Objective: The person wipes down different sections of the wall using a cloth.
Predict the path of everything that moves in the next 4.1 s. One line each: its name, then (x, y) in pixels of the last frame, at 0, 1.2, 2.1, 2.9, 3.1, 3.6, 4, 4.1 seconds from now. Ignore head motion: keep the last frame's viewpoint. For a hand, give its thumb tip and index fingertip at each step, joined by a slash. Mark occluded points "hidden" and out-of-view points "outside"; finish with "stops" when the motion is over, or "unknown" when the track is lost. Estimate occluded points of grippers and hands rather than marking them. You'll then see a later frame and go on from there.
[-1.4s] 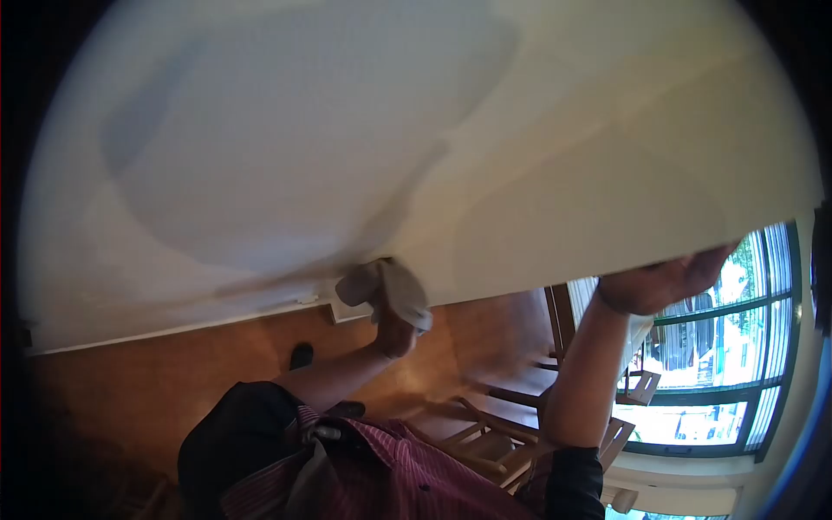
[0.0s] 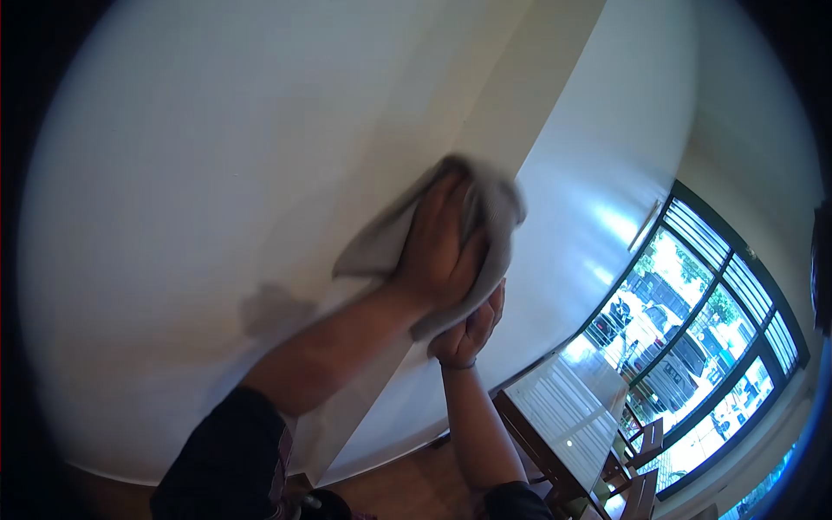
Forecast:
gray cloth: (435, 234) (552, 151) (547, 164) hidden hidden hidden hidden (381, 446)
left hand: (482, 232)/(466, 179) (533, 203)/(562, 188) (528, 104)/(533, 59) unknown
right hand: (464, 307)/(473, 287) (570, 150)/(558, 139) (542, 156)/(566, 125) unknown

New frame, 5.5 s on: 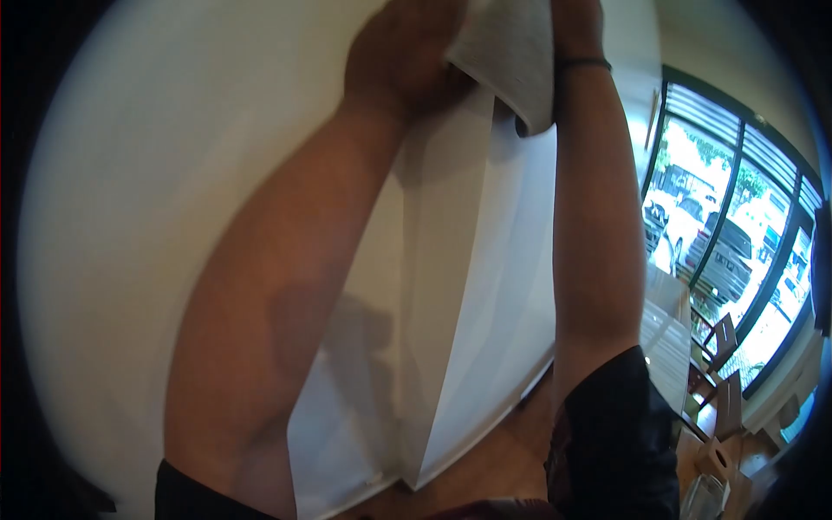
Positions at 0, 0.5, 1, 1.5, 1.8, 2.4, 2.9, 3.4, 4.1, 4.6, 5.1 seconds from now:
gray cloth: (510, 52) (482, 328) (455, 438) (555, 211) (530, 18) (583, 35) (618, 193) (624, 33) (591, 42) (624, 177) (616, 75)

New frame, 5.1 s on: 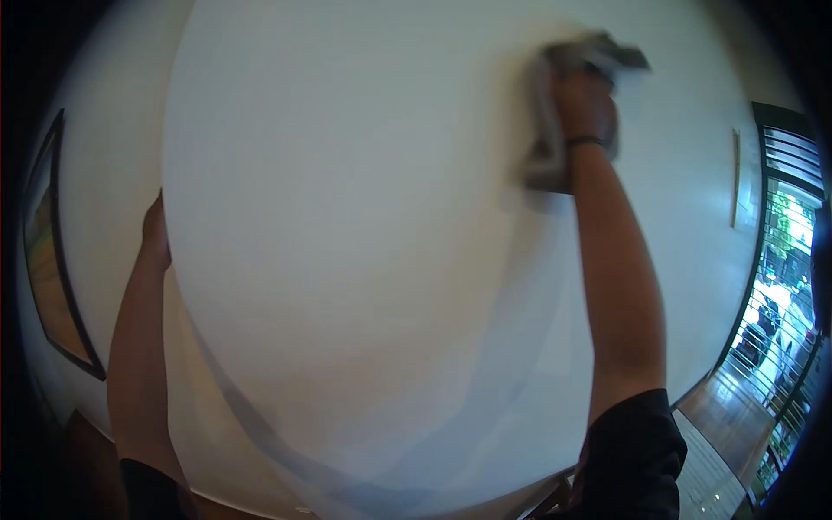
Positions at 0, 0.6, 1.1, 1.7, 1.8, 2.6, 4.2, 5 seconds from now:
gray cloth: (569, 97) (277, 183) (687, 244) (420, 157) (327, 201) (628, 346) (538, 402) (436, 266)
left hand: (167, 177)/(186, 183) (175, 168)/(178, 155) (211, 150)/(203, 120) (207, 150)/(210, 119) (205, 150)/(209, 118) (214, 154)/(201, 120) (222, 150)/(215, 118) (197, 155)/(201, 123)
right hand: (542, 74)/(572, 85) (316, 184)/(297, 154) (666, 213)/(671, 213) (378, 193)/(384, 150) (302, 261)/(293, 221) (622, 314)/(636, 311) (536, 385)/(553, 379) (453, 280)/(449, 234)

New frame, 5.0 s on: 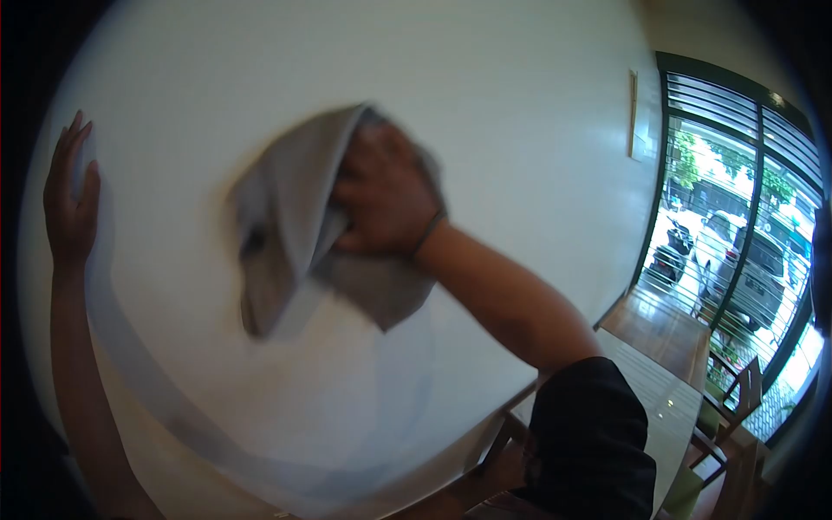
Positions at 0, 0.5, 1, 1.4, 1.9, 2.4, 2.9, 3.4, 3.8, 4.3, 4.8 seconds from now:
gray cloth: (318, 214) (585, 145) (558, 105) (426, 91) (511, 86) (616, 160) (553, 73) (531, 104) (616, 183) (588, 141) (562, 165)
left hand: (85, 158)/(88, 122) (255, 42)/(256, 12) (333, 37)/(353, 7) (271, 52)/(277, 25) (360, 53)/(360, 20) (366, 44)/(360, 8) (339, 39)/(344, 3) (375, 61)/(384, 22) (499, 125)/(514, 95) (484, 114)/(504, 92) (485, 117)/(497, 94)
right hand: (338, 226)/(327, 180) (581, 136)/(587, 135) (563, 91)/(568, 82) (410, 44)/(395, 27) (529, 71)/(526, 53) (616, 146)/(620, 144) (545, 57)/(547, 41) (542, 102)/(544, 78) (609, 171)/(613, 172) (578, 125)/(586, 124) (563, 171)/(562, 148)

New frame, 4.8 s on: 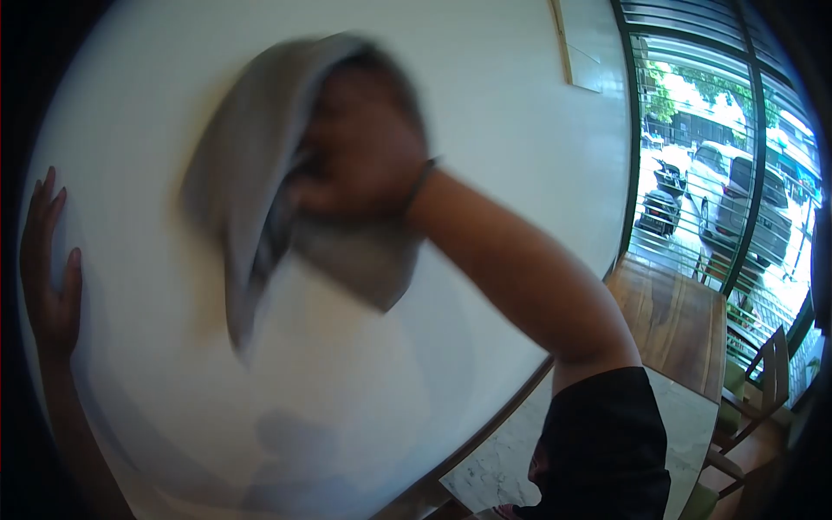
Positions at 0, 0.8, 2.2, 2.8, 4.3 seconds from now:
gray cloth: (293, 175) (472, 132) (497, 225) (288, 382) (268, 357)
right hand: (297, 190)/(288, 132) (492, 124)/(494, 98) (479, 215)/(489, 198) (299, 393)/(270, 351) (285, 431)/(267, 404)

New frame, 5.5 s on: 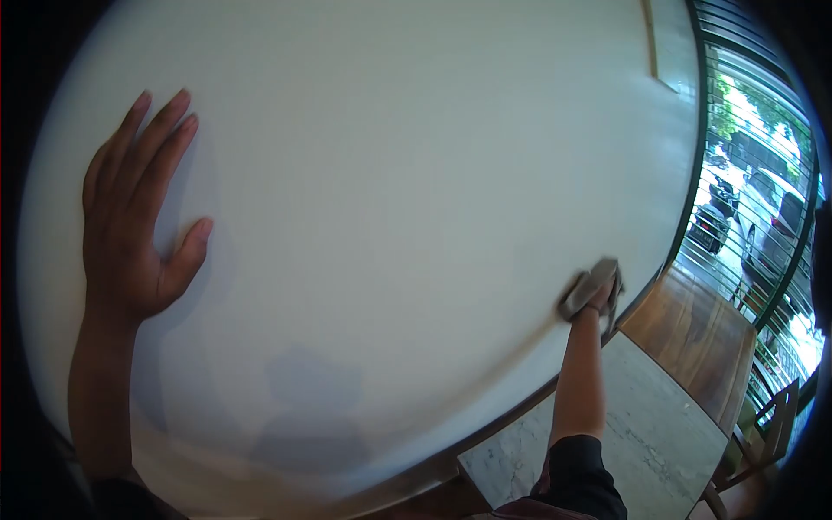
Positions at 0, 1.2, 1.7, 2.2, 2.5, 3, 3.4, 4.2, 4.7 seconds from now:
gray cloth: (591, 289) (543, 347) (422, 383) (592, 326) (515, 398) (560, 367) (424, 450) (409, 454) (287, 435)
left hand: (173, 212)/(187, 122) (186, 394)/(143, 358) (219, 396)/(175, 368) (251, 388)/(222, 361) (254, 389)/(224, 361) (249, 389)/(219, 362) (241, 391)/(218, 366) (144, 467)/(118, 464) (147, 467)/(135, 464)
right hand: (600, 271)/(600, 263) (533, 323)/(547, 318) (387, 432)/(402, 400) (588, 312)/(596, 310) (507, 374)/(519, 362) (558, 350)/(561, 346) (450, 425)/(434, 414) (422, 421)/(422, 408) (248, 454)/(259, 434)

